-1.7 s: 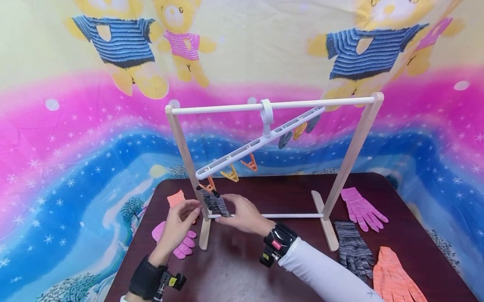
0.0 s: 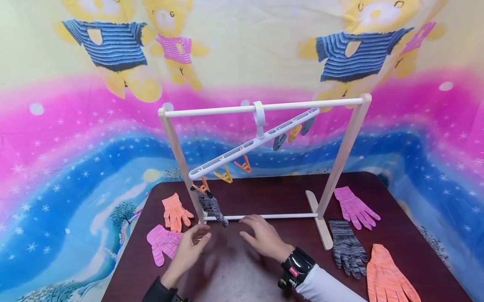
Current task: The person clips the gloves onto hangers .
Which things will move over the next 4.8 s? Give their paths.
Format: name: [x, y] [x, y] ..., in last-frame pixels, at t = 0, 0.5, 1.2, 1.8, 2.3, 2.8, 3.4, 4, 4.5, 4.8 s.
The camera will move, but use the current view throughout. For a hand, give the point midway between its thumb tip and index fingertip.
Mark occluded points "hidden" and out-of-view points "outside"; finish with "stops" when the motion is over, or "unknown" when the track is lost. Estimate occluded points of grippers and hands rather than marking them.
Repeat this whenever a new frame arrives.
left hand: [213, 232] [219, 236] [226, 242] [231, 243] [237, 245] [241, 246] [245, 247] [251, 251] [255, 254] [258, 256]
right hand: [242, 228] [248, 231] [257, 233] [267, 234] [278, 234] [291, 231] [305, 232] [323, 230] [337, 233] [340, 239]

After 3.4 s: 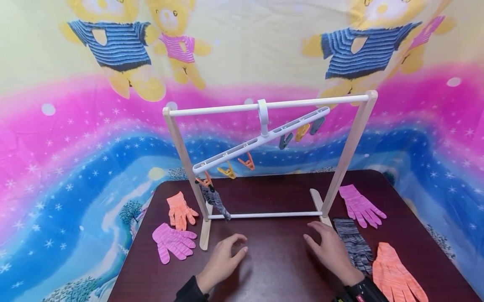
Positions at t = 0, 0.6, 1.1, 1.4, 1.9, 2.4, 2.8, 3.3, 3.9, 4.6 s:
large gray knit glove: [354, 243] [354, 243] [354, 243] [354, 243] [345, 237] [344, 240] [345, 239] [348, 237] [347, 232] [346, 231]
left hand: [250, 246] [255, 249] [260, 252] [263, 254] [266, 259] [266, 260] [267, 260] [269, 259] [273, 255] [277, 248]
right hand: [309, 230] [328, 228] [342, 232] [345, 237] [346, 242] [350, 242] [355, 237] [357, 234] [357, 229] [355, 228]

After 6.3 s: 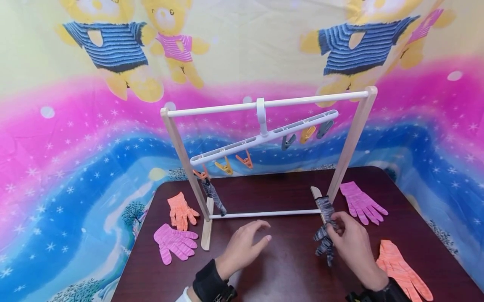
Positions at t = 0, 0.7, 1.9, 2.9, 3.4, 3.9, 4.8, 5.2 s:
large gray knit glove: [326, 228] [315, 226] [304, 224] [289, 220] [282, 219] [274, 218] [271, 217] [269, 216]
left hand: [273, 233] [268, 226] [258, 213] [246, 199] [241, 194] [235, 189] [228, 176] [222, 169]
right hand: [333, 223] [323, 221] [311, 218] [295, 215] [287, 214] [279, 213] [275, 212] [273, 210]

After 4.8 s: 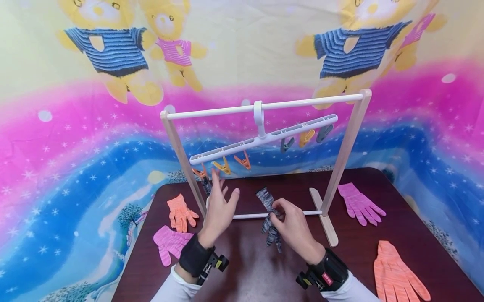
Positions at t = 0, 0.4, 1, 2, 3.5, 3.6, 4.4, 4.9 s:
large gray knit glove: [270, 218] [268, 217] [262, 215] [258, 213] [245, 201] [244, 200] [241, 197] [240, 195]
left hand: [227, 178] [221, 170] [221, 163] [229, 155] stops
right hand: [274, 212] [272, 211] [266, 209] [262, 208] [249, 199] [248, 198] [246, 194] [244, 190]

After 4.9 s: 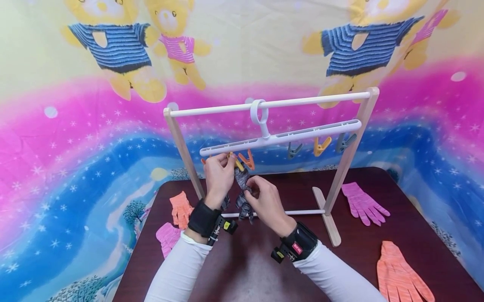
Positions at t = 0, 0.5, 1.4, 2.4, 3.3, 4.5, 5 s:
left hand: [236, 153] [235, 152] [236, 154] [237, 158] [238, 164] [245, 181] [241, 184]
right hand: [248, 189] [247, 188] [246, 188] [248, 189] [247, 190] [249, 193] [256, 200]

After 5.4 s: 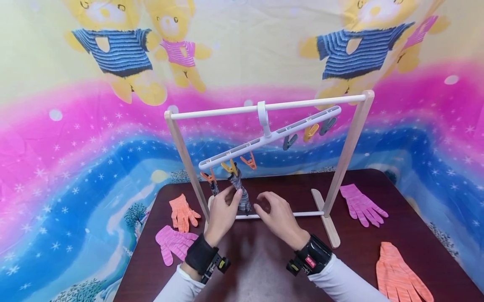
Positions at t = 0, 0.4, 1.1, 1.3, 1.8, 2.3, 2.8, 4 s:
left hand: [241, 187] [242, 193] [241, 203] [241, 206] [240, 212] [241, 222] [244, 231] [233, 238]
right hand: [258, 203] [261, 209] [267, 218] [268, 220] [269, 225] [271, 229] [271, 232] [263, 236]

